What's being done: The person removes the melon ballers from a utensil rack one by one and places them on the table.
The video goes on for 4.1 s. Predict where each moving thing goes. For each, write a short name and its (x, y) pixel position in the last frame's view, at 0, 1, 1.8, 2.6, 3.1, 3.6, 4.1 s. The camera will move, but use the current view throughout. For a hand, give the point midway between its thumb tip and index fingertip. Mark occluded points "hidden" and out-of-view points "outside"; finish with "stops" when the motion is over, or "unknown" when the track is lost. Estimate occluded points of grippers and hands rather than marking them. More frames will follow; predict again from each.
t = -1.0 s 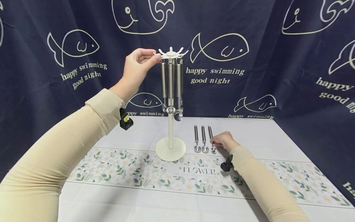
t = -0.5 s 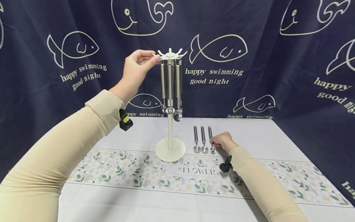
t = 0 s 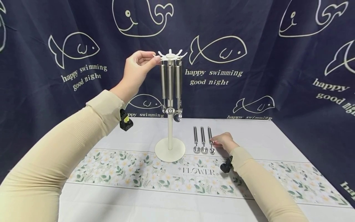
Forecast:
right hand: (218, 140) (213, 125) (199, 106) (184, 85) (183, 84) (187, 81) (193, 81)

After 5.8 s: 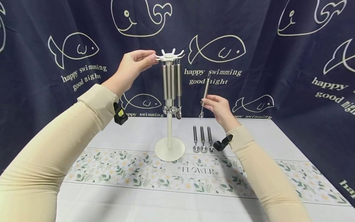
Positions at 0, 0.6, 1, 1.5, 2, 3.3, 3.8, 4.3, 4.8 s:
small steel melon baller: (205, 97) (206, 103) (208, 106) (206, 113) (211, 122) (214, 137) stops
right hand: (208, 98) (213, 104) (218, 108) (220, 115) (222, 122) (223, 136) stops

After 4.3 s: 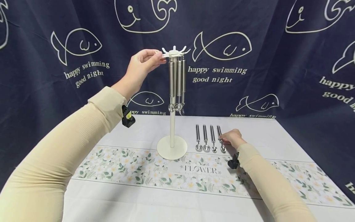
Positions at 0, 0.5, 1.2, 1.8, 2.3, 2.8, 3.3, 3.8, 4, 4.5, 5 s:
small steel melon baller: (221, 139) (220, 139) (219, 139) (224, 145) stops
right hand: (227, 137) (227, 138) (230, 134) (226, 125) (216, 111) (207, 102) (194, 89) (187, 88) (187, 88) (186, 88) (191, 85)

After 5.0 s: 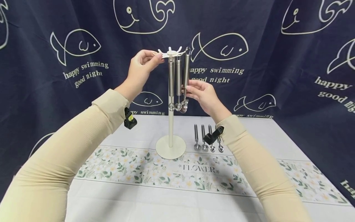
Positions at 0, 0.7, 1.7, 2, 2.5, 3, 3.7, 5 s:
large steel scoop: (186, 82) (194, 85) (205, 96) (209, 98) (214, 102) (219, 108) (227, 119) (227, 134)
right hand: (189, 85) (197, 88) (210, 98) (214, 100) (218, 104) (223, 108) (231, 118) (231, 132)

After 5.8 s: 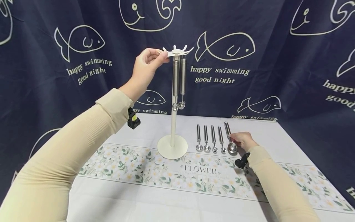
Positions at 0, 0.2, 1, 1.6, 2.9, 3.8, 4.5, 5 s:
right hand: (233, 136) (234, 137) (236, 137) (235, 137) (221, 112) (192, 86) (189, 85) (193, 83)

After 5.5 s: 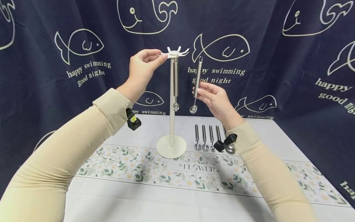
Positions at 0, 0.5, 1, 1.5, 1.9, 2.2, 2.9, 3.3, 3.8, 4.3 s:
medium steel melon baller: (197, 86) (211, 94) (225, 104) (233, 115) (239, 120) (240, 125) (240, 134) (239, 137) (237, 140) (238, 140)
right hand: (201, 87) (215, 95) (229, 106) (239, 116) (243, 121) (244, 125) (245, 133) (244, 135) (243, 139) (245, 140)

